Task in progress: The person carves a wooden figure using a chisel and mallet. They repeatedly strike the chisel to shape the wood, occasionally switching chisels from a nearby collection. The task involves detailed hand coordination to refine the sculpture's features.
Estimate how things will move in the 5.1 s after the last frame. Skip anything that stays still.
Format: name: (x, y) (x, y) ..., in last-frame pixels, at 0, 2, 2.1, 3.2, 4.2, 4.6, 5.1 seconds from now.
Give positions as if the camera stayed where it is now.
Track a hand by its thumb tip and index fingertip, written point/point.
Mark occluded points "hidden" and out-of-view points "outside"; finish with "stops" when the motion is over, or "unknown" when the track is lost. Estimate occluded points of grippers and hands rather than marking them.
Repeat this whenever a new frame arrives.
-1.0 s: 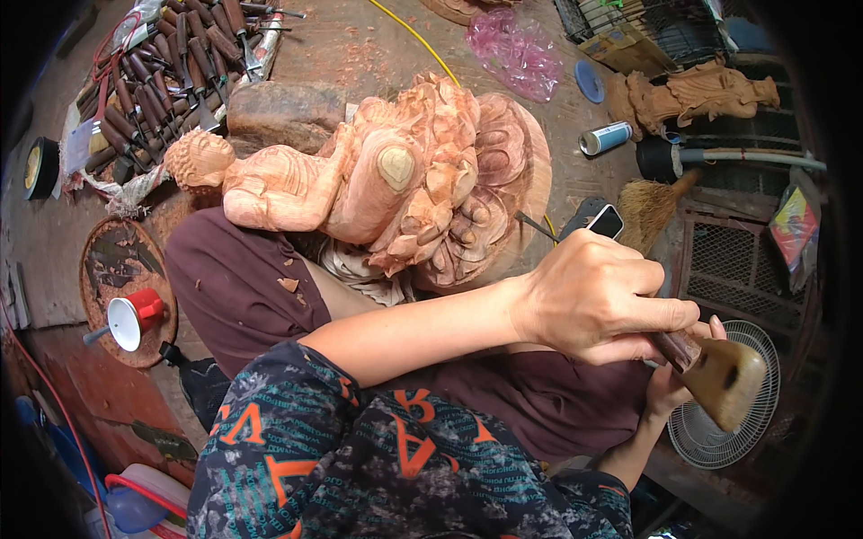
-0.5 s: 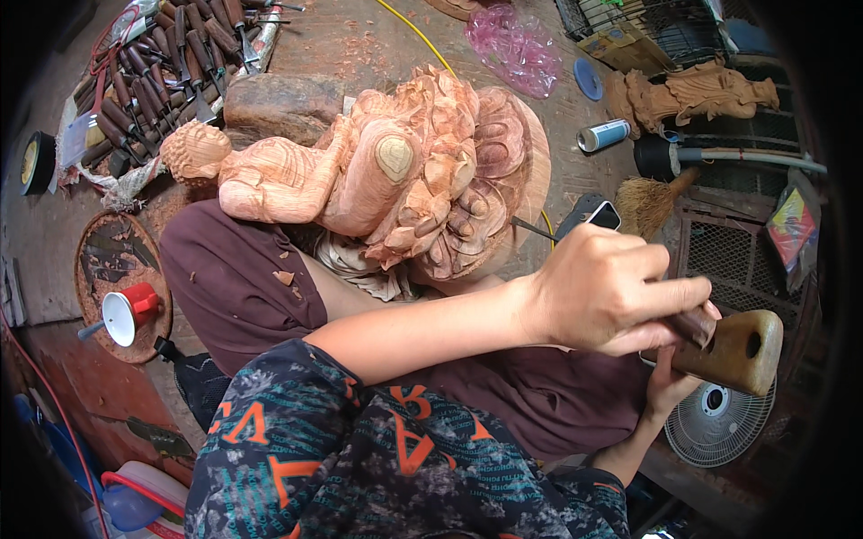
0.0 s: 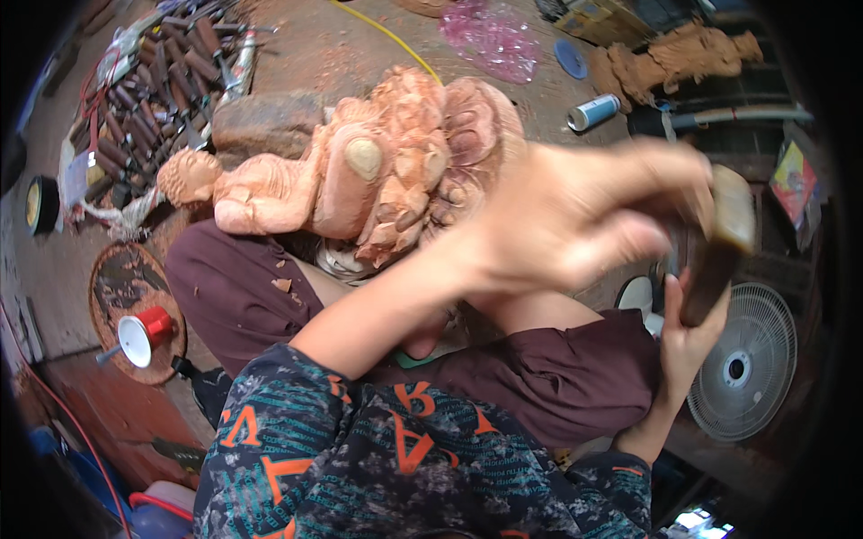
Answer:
flat wooden mallet: (715, 256) (631, 228) (635, 229) (570, 243) (561, 235) (557, 241) (562, 264)
left hand: (649, 230)/(669, 147) (554, 334)/(553, 297) (557, 346)/(561, 320) (186, 74)/(180, 58) outside outside/(489, 493) (566, 292)/(573, 291)
right hand: (675, 281)/(700, 254) (633, 290)/(651, 221) (631, 291)/(650, 223) (588, 301)/(586, 245) (587, 299)/(575, 244) (577, 299)/(575, 241) (576, 303)/(570, 250)

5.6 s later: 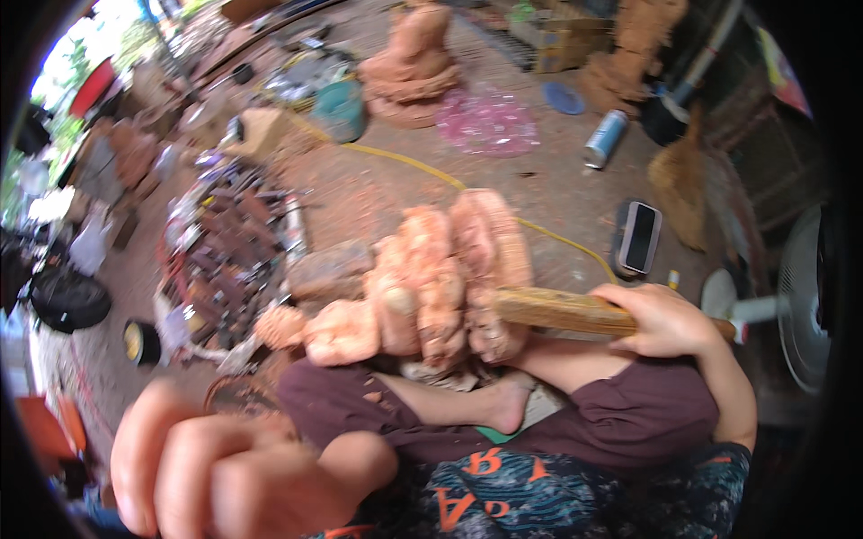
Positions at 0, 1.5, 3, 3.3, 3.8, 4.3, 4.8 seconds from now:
flat wooden mallet: (587, 313) (586, 299) (618, 268) (619, 270) (618, 272) (631, 257) (732, 288)
gouge chisel with dark wooden handle: hidden hidden hidden hidden (237, 264) (228, 256) (572, 352)
left hand: (522, 440)/(539, 436) (248, 267)/(246, 260) (242, 263)/(226, 257) (247, 262)/(242, 265) (245, 256)/(230, 253) (210, 248)/(230, 212) (614, 399)/(620, 370)
right hand: (614, 353)/(597, 303) (625, 346)/(602, 296) (643, 331)/(624, 270) (646, 334)/(625, 274) (645, 334)/(626, 275) (646, 328)/(634, 266) (679, 314)/(700, 267)

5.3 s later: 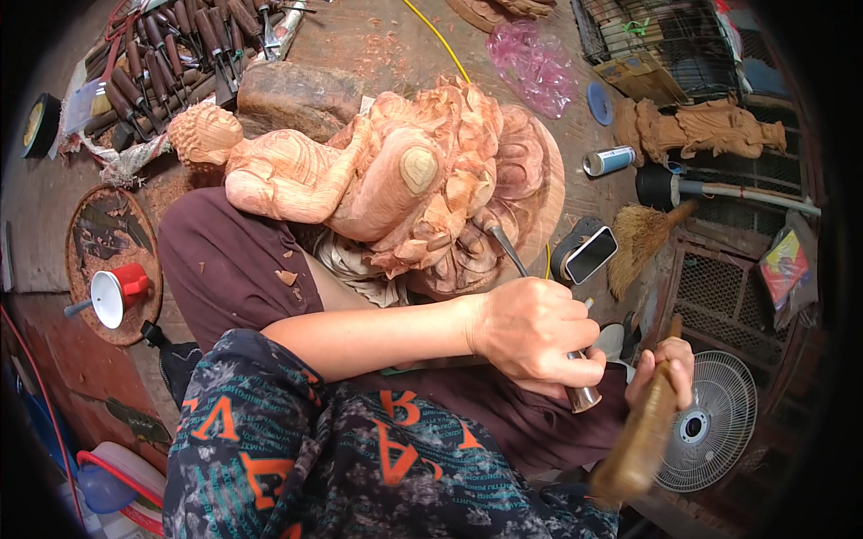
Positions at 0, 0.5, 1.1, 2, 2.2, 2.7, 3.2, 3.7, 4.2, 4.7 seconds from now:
flat wooden mallet: (645, 431) (645, 425) (696, 370) (722, 350) (711, 332) (715, 311) (706, 290) (697, 290) (667, 286) (679, 282)
gouge chisel with dark wooden handle: (547, 321) (560, 314) (578, 294) (588, 283) (586, 273) (589, 249) (581, 237) (501, 511) (560, 383) (576, 328)
left hand: (567, 386)/(582, 354) (586, 375)/(601, 343) (609, 358)/(626, 316) (623, 336)/(646, 286) (624, 334)/(645, 278) (636, 289)/(644, 239) (619, 261)/(621, 222) outside outside (619, 392)/(646, 360)
right hand: (647, 351)/(681, 362) (651, 336)/(678, 351) (660, 325)/(689, 313) (665, 337)/(696, 311) (670, 327)/(702, 306) (663, 323)/(681, 311) (667, 306)/(696, 286) (634, 319)/(662, 286) (622, 323)/(648, 288) (629, 318)/(652, 292)

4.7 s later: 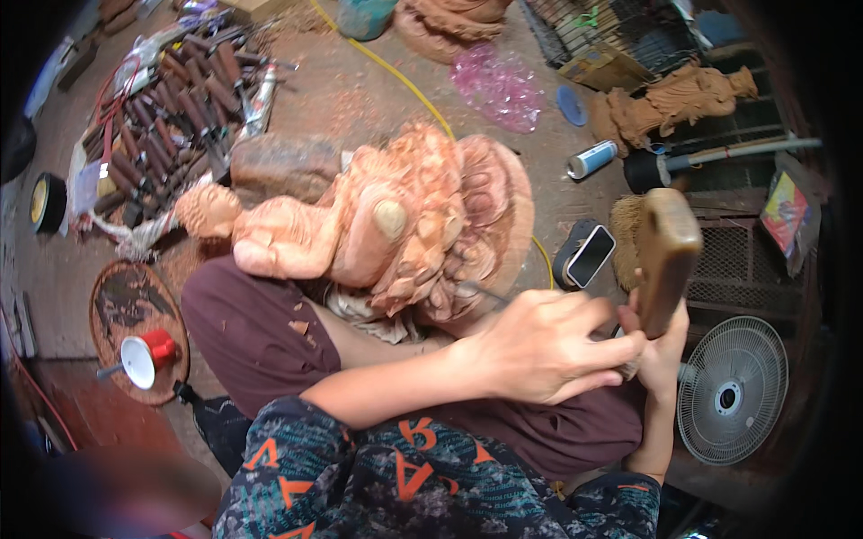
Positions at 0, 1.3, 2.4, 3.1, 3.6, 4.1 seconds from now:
flat wooden mallet: (663, 263) (727, 328) (723, 315) (699, 260) (735, 356) (736, 345)
gouge chisel with dark wooden handle: (560, 330) (553, 281) (548, 263) (561, 350) (550, 295) (549, 287)
left hand: (614, 382)/(634, 346) (598, 321)/(616, 279) (596, 297)/(601, 251) (620, 399)/(624, 376) (601, 341)/(607, 301) (597, 335)/(602, 294)
right hand: (621, 309)/(639, 279) (675, 307)/(694, 290) (664, 302)/(691, 274) (639, 310)/(664, 276) (670, 320)/(702, 294) (675, 317)/(703, 300)

